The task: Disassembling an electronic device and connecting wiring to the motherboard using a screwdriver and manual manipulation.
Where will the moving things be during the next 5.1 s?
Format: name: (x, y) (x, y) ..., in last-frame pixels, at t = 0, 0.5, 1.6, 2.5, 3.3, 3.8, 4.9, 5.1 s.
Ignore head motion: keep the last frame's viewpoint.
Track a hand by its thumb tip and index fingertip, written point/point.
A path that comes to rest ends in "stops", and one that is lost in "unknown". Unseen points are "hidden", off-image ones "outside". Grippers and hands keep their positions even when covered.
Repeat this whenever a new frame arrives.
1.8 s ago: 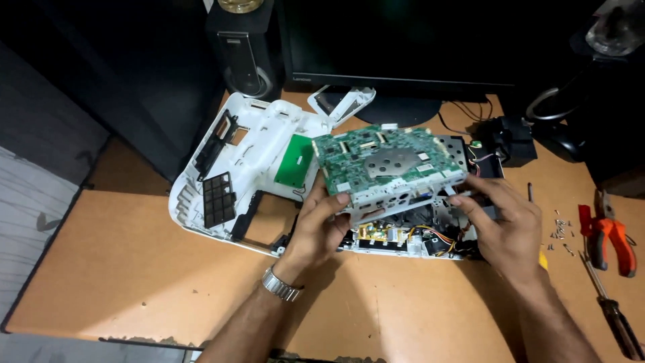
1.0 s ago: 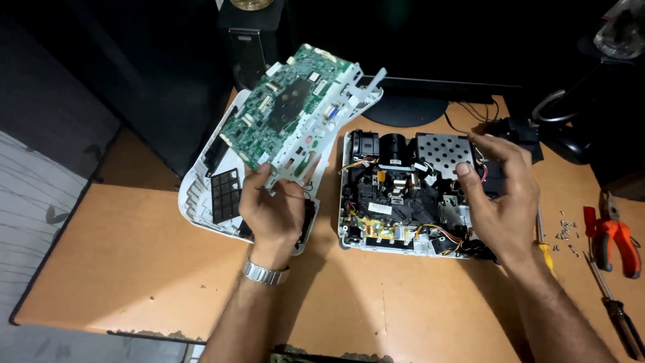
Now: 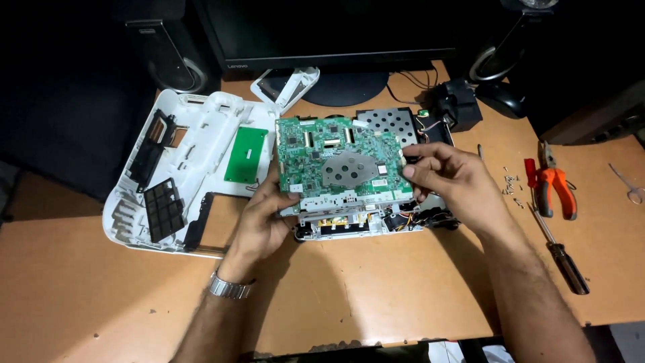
green motherboard with metal bracket: (345, 164) (351, 173) (358, 180) stops
left hand: (299, 197)/(306, 161) (302, 185)/(309, 182) (305, 200)/(310, 194) (314, 198)/(301, 165) (311, 194)/(300, 209) (310, 193)/(305, 181) (312, 196)/(297, 161) (312, 195)/(298, 162)
right hand: (409, 174)/(407, 151) (411, 174)/(407, 159) (417, 184)/(414, 169) (407, 189)/(409, 178) stops

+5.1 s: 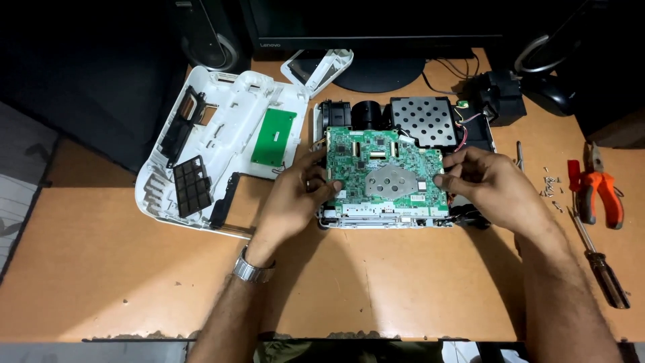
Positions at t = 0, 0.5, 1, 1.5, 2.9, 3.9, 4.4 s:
left hand: (340, 183)/(327, 148) (339, 186)/(324, 149) (339, 194)/(328, 148) (336, 194)/(329, 156) (337, 193)/(326, 167) (335, 198)/(311, 197) (335, 184)/(316, 183)
right hand: (437, 181)/(441, 171) (437, 181)/(439, 169) (435, 183)/(438, 170) (433, 184)/(433, 168) (466, 236)/(467, 230) (454, 244)/(455, 229) (473, 239)/(472, 233)

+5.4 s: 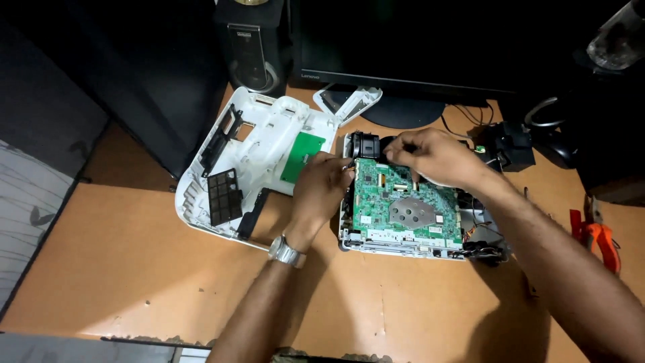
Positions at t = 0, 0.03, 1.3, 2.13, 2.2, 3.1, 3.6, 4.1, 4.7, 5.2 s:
left hand: (352, 174)/(350, 164) (352, 173)/(350, 165) (363, 181)/(348, 151) stops
right hand: (392, 157)/(386, 161) (393, 157)/(386, 162) (382, 156)/(379, 161) (367, 146)/(373, 159) (366, 145)/(374, 159) (384, 154)/(398, 164) (384, 150)/(392, 164) (380, 146)/(386, 167) (373, 143)/(386, 167) (385, 136)/(393, 154)

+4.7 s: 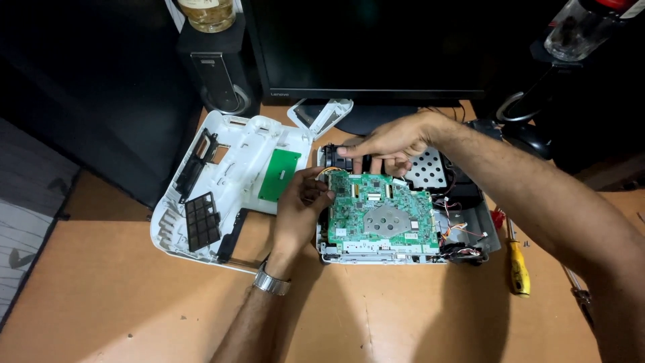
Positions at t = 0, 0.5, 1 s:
right hand: (338, 153)/(358, 175) (349, 146)/(363, 162) (352, 156)/(369, 167)

